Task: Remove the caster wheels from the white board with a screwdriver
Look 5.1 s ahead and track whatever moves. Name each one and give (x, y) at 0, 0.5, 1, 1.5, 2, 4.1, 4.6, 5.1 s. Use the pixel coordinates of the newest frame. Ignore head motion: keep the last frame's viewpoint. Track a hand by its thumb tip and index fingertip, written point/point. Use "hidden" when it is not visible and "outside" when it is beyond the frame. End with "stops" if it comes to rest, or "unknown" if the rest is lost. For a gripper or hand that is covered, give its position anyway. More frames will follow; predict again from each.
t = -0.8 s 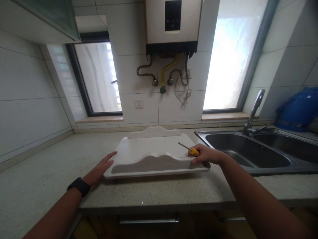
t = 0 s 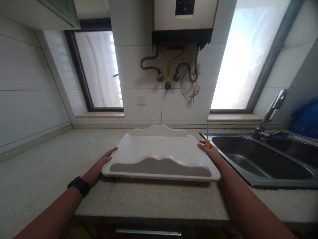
white board with caster wheels: (160, 153) (160, 152) (161, 154) (163, 155) (162, 161) (165, 166) (164, 156) (162, 146)
yellow and black screwdriver: (207, 142) (200, 133) (206, 124) (210, 126) (223, 139) (248, 123) stops
left hand: (111, 155)/(116, 148) (111, 154)/(117, 148) (110, 160)/(117, 153) (110, 160)/(117, 152) (107, 157)/(112, 154) (94, 160)/(104, 151) (95, 157)/(101, 152) (98, 142)/(100, 143)
right hand: (198, 144)/(200, 142) (198, 144)/(198, 144) (200, 142)/(201, 143) (204, 146)/(205, 147) (222, 157)/(226, 154) unknown

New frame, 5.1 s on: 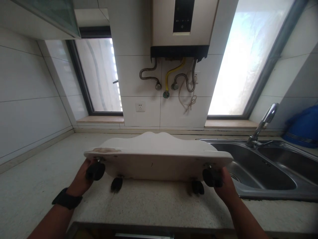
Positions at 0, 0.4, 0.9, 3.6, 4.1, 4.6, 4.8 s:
white board with caster wheels: (157, 161) (155, 161) stops
left hand: (99, 159)/(101, 157) (104, 154)/(105, 150) (111, 146)/(113, 147) (118, 156)/(117, 162) (118, 156)/(118, 163) (110, 151)/(111, 156) (101, 161)/(101, 163)
right hand: (210, 170)/(209, 166) (203, 158)/(202, 154) (198, 152)/(198, 148) unknown

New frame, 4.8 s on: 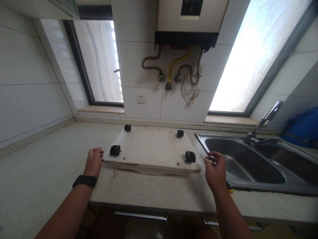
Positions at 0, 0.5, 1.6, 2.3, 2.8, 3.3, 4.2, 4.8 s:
white board with caster wheels: (153, 149) (153, 148) (152, 150) (150, 155) (151, 155) (153, 154) (164, 150) (161, 146)
yellow and black screwdriver: (228, 185) (228, 185) (228, 185) (228, 185) (228, 185) (228, 185) (217, 173) (220, 164)
left hand: (102, 148)/(102, 150) (114, 179)/(110, 177) (134, 180)/(132, 167) unknown
right hand: (203, 157)/(205, 153) (184, 171)/(180, 165) (185, 176)/(195, 161) (161, 215)/(150, 201) (191, 160)/(192, 154) (186, 161)/(187, 159) (219, 179)/(224, 176) unknown

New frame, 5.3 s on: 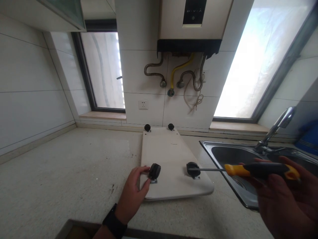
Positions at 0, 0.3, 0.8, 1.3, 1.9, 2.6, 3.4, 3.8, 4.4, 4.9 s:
yellow and black screwdriver: (246, 171) (195, 162) (175, 160) (162, 161) (162, 159) (162, 162) (160, 158) stops
left hand: (148, 179)/(149, 169) (146, 184)/(148, 172) (143, 186)/(148, 175) (143, 188)/(147, 176) (143, 189)/(148, 178) (143, 189)/(149, 180) (158, 171)/(162, 165) (162, 171)/(161, 169) (165, 170)/(156, 169) (144, 169)/(144, 162)
right hand: (261, 170)/(277, 155) (209, 161)/(212, 143) (185, 157)/(185, 141) (169, 160)/(166, 143) (155, 158)/(163, 148) (161, 158)/(160, 141) (165, 151)/(158, 138) (159, 148)/(158, 134) (158, 150)/(159, 134) (156, 152)/(158, 138)

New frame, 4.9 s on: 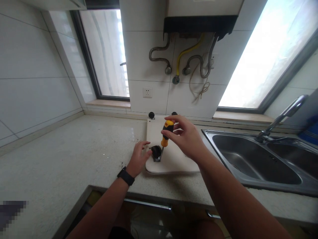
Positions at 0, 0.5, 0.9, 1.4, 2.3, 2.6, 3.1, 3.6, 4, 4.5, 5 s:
left hand: (150, 149)/(150, 143) (140, 155)/(142, 150) (141, 155)/(143, 152) (142, 155)/(144, 153) (142, 155)/(145, 154) stops
right hand: (162, 132)/(164, 120) (159, 133)/(163, 121) (163, 132)/(163, 117) (163, 132)/(163, 118) (158, 132)/(161, 119) (162, 131)/(162, 117) (162, 134)/(163, 118) (158, 133)/(161, 119) (162, 132)/(160, 117) (162, 131)/(159, 115) (163, 132)/(160, 114)

